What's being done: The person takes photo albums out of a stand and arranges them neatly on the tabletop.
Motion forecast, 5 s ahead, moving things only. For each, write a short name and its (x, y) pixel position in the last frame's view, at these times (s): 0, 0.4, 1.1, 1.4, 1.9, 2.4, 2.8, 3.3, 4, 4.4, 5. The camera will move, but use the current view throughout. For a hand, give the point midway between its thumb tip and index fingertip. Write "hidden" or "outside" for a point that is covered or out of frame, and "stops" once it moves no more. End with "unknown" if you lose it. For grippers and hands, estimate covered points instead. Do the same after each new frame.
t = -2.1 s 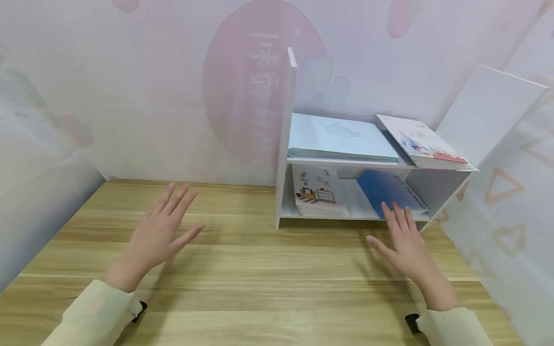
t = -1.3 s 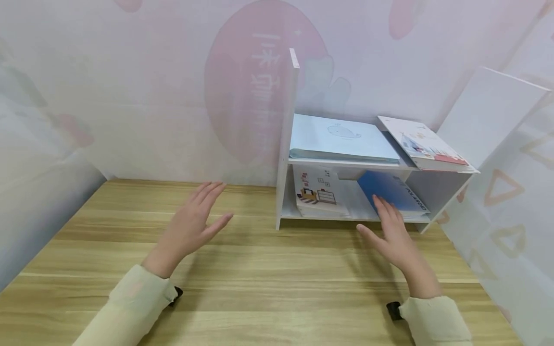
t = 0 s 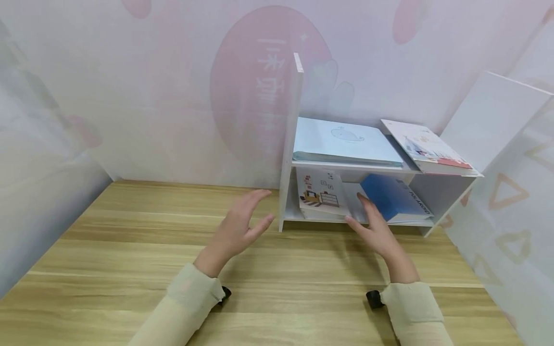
white photo album with room illustration: (322, 194) (322, 194) (322, 194) (322, 194) (321, 194) (322, 195) (322, 195) (321, 198) (325, 205) stops
left hand: (265, 204) (282, 206) (292, 207) (294, 210) (293, 206) (297, 206) (298, 211) (296, 215) (300, 223) (298, 214) (296, 209)
right hand: (345, 204) (342, 202) (338, 205) (338, 206) (337, 209) (335, 212) (336, 216) (336, 221) (343, 227) (343, 221) (344, 218)

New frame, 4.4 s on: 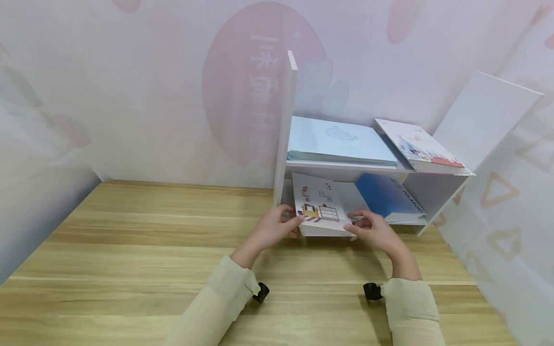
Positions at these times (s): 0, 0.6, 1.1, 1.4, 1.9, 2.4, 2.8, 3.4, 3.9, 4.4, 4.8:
white photo album with room illustration: (319, 205) (321, 206) (324, 209) (325, 212) (325, 212) (328, 215) (332, 214) (335, 212) (334, 214) (331, 220) (328, 225)
left hand: (293, 214) (291, 209) (293, 210) (293, 214) (294, 217) (295, 218) (299, 216) (300, 215) (299, 218) (295, 226) (292, 232)
right hand: (338, 220) (339, 217) (341, 221) (341, 222) (342, 225) (343, 225) (349, 223) (354, 221) (353, 224) (351, 230) (349, 237)

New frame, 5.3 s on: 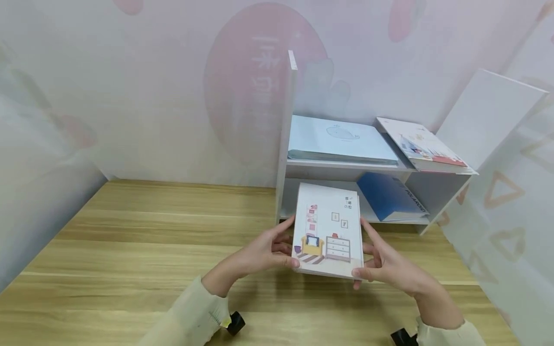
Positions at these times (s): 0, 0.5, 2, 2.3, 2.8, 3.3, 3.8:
white photo album with room illustration: (327, 230) (321, 236) (277, 242) (261, 240) (234, 240) (215, 237) (192, 238)
left hand: (291, 236) (283, 243) (235, 252) (220, 252) (189, 252) (169, 250) (143, 250)
right hand: (349, 241) (342, 247) (301, 253) (287, 250) (262, 247) (245, 244) (224, 244)

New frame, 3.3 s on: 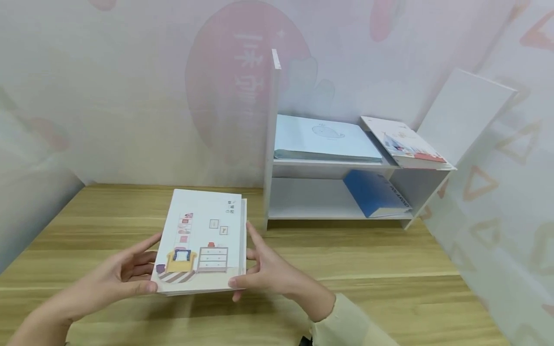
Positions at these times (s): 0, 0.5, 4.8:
white photo album with room illustration: (202, 241) (179, 243) (154, 282)
left hand: (153, 256) (126, 257) unknown
right hand: (232, 247) (211, 248) (183, 290)

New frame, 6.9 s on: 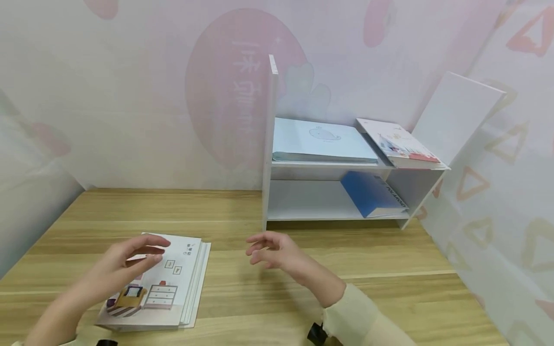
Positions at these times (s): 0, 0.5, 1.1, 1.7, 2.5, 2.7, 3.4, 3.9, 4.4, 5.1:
left hand: (159, 251) (195, 248) (241, 243) (273, 230) (306, 224) (312, 223) (338, 217) (346, 215) (354, 212) (355, 211)
right hand: (242, 249) (272, 236) (304, 225) (331, 215) (358, 207) (363, 207) (387, 202) (394, 198) (393, 197) (387, 202)

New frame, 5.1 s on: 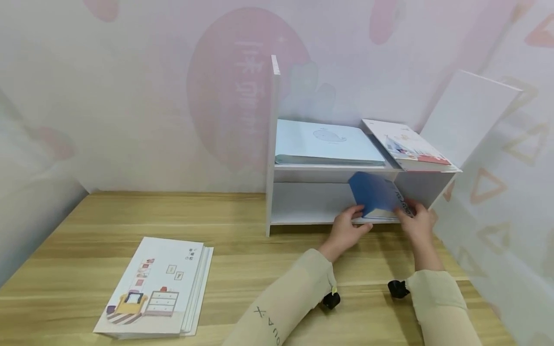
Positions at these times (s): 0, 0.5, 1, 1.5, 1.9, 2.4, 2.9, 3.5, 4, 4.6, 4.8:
blue gradient Polaroid album: (380, 196) (378, 197) (378, 202) (381, 205) (380, 208) (381, 214) (380, 219) (378, 221) (375, 218) (369, 218) (366, 216)
left hand: (361, 214) (361, 216) (361, 218) (363, 220) (360, 221) (355, 220) (356, 225) (354, 229) (350, 228) (344, 229) (341, 228)
right hand: (394, 205) (394, 206) (390, 211) (392, 219) (391, 219) (391, 219) (392, 225) (391, 228) (388, 225) (383, 224) (380, 223)

